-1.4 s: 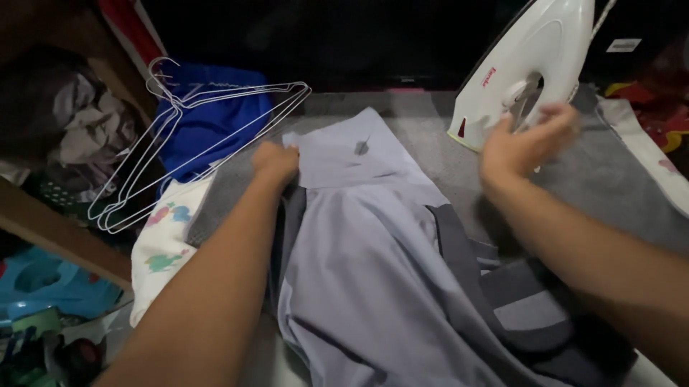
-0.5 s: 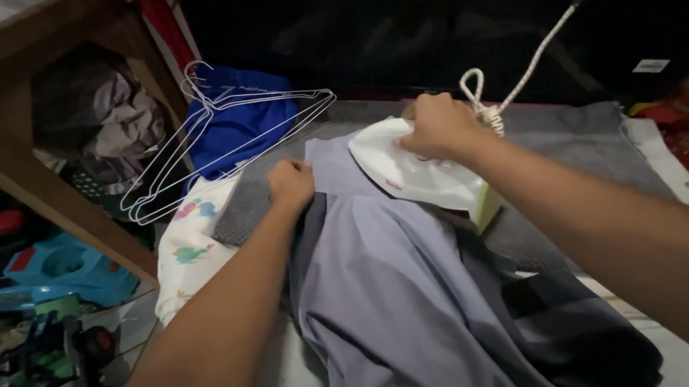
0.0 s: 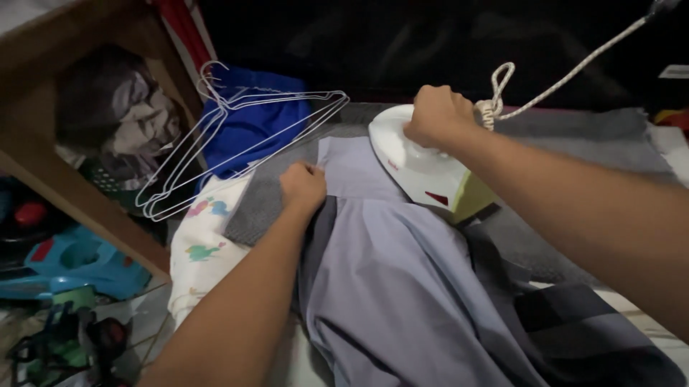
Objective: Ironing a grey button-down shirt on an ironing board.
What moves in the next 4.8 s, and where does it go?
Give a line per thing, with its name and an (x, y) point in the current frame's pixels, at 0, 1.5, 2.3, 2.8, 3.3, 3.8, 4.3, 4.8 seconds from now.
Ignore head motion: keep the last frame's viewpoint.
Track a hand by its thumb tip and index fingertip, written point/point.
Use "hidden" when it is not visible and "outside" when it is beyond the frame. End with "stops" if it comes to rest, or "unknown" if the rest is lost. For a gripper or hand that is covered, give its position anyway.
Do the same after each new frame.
white clothes iron: (425, 167) (442, 187) (412, 185) (382, 185) (376, 169) (408, 172) (456, 173) (462, 190)
left hand: (319, 167)/(313, 173) (299, 182)/(303, 154) (272, 183)/(264, 174) (272, 179)/(267, 171) (279, 181)/(270, 172) (293, 165)/(291, 154) (328, 183)/(325, 158) (318, 179)/(313, 151)
right hand: (411, 127)/(421, 114) (421, 181)/(412, 149) (393, 182)/(383, 153) (351, 169)/(353, 138) (343, 142)/(353, 116) (379, 137)/(396, 122) (427, 134)/(450, 120) (439, 180)/(437, 146)

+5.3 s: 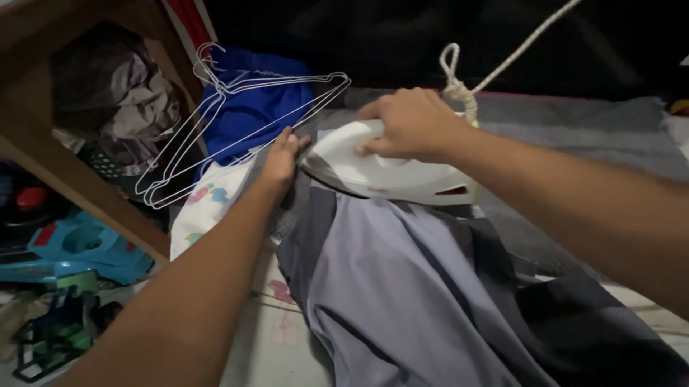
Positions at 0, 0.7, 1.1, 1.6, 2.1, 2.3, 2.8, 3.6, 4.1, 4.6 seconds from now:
white clothes iron: (390, 167) (429, 147) (470, 148) (564, 152) (644, 70) (625, 69) (629, 68) outside stops
grey button-down shirt: (415, 279) (415, 279) (415, 279) (415, 279) (450, 279) (454, 279) (467, 275) (456, 215) (435, 190) (479, 197)
left hand: (295, 138)/(291, 128) (298, 145)/(295, 128) (335, 167)/(321, 141) (337, 160)/(324, 135) (460, 164)/(491, 163) (463, 184)/(490, 180) (466, 215)/(502, 198) outside outside outside
right hand: (360, 155)/(362, 121) (403, 115)/(416, 93) (444, 114)/(462, 91) (531, 116)/(561, 104) (630, 84)/outside (607, 88)/(663, 71) (604, 99)/(669, 85) (544, 168)/(522, 158) (595, 3)/(606, 3) outside

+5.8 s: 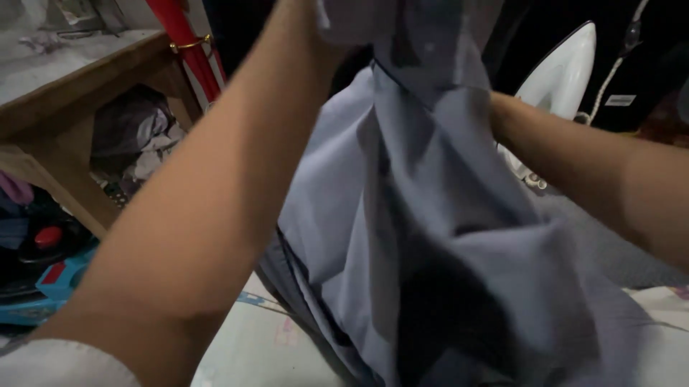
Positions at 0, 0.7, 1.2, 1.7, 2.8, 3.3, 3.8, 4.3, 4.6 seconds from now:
white clothes iron: (558, 86) (558, 86) (558, 86) (558, 86) (502, 87) (423, 128) (410, 153) (409, 157) (421, 150)
grey button-down shirt: (431, 215) (425, 237) (421, 251) (418, 255) (409, 243) (399, 249) (394, 253) (396, 255) (399, 250)

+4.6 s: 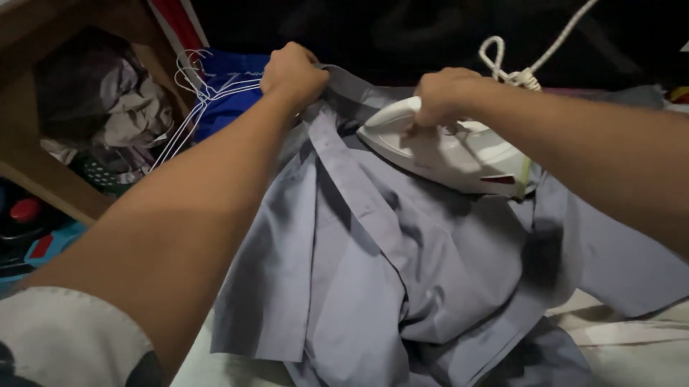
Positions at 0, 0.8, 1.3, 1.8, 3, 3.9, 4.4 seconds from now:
white clothes iron: (447, 148) (441, 153) (460, 127) (542, 42) (607, 26) stops
grey button-down shirt: (409, 247) (416, 244) (412, 248) (411, 236) (410, 231) (429, 210) (468, 69)
left hand: (319, 76)/(315, 62) (333, 94)/(322, 83) (327, 91)/(315, 83) (333, 112)/(317, 95) (354, 117)/(336, 101) (345, 3)/outside outside
right hand: (403, 139)/(426, 118) (398, 148)/(419, 125) (421, 108)/(446, 98) outside (473, 143)/(504, 114) (533, 129)/(522, 105) outside

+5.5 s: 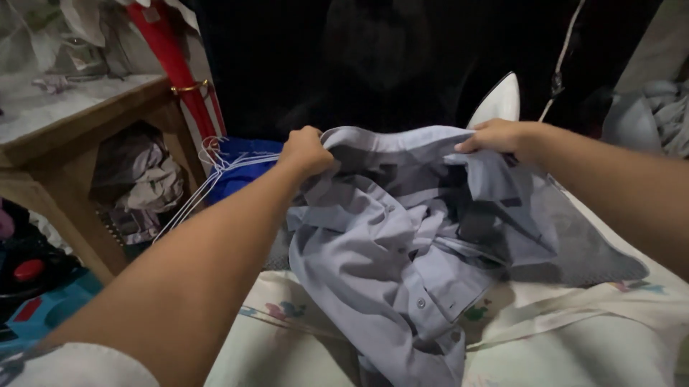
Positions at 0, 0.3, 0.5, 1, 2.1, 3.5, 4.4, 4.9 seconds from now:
grey button-down shirt: (409, 236) (403, 244) (393, 249) (369, 264) stops
white wire hanger: (221, 181) (221, 181) (221, 181) (240, 166) (264, 155) (228, 143) (256, 148) (248, 146)
white wire hanger: hidden hidden hidden (237, 180) (268, 169) (306, 155) (327, 165) (323, 164)
left hand: (337, 165)/(323, 144) (326, 181)/(306, 171) (309, 172)/(285, 179) (210, 182)/(201, 178) (256, 159)/(248, 158) (294, 150)/(285, 149) (320, 146)/(317, 146) (318, 149)/(314, 145)
right hand: (456, 153)/(468, 141) (463, 170)/(476, 149) (445, 179)/(450, 157) (387, 172)/(385, 163) (374, 181)/(372, 171) (325, 149)/(322, 140) (326, 156)/(327, 148) (324, 160)/(323, 152)

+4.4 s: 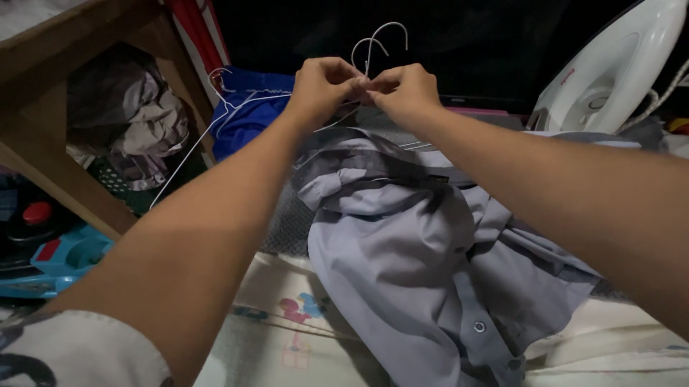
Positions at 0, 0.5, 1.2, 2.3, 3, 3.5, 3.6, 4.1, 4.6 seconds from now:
white wire hanger: (364, 102) (358, 102) (358, 111) (353, 108) (375, 89) (360, 34) (325, 47) (310, 75) (338, 96)
white wire hanger: (371, 105) (365, 104) (364, 113) (362, 111) (369, 115) (356, 113) (357, 112) (355, 114) (363, 102)
left hand: (364, 79)/(360, 79) (360, 84)/(355, 77) (355, 94)/(360, 94) (349, 87)/(351, 82) (350, 73)/(351, 82) (321, 17)/(323, 23) (294, 1)/(298, 9) (268, 46)/(276, 52) (333, 105)/(327, 96)
right hand: (370, 93)/(371, 83) (368, 98)/(366, 88) (361, 96)/(363, 85) (378, 98)/(380, 82) (379, 82)/(392, 59) (411, 79)/(425, 64) (424, 91)/(429, 81) (428, 107)/(428, 98) (426, 105)/(426, 96)

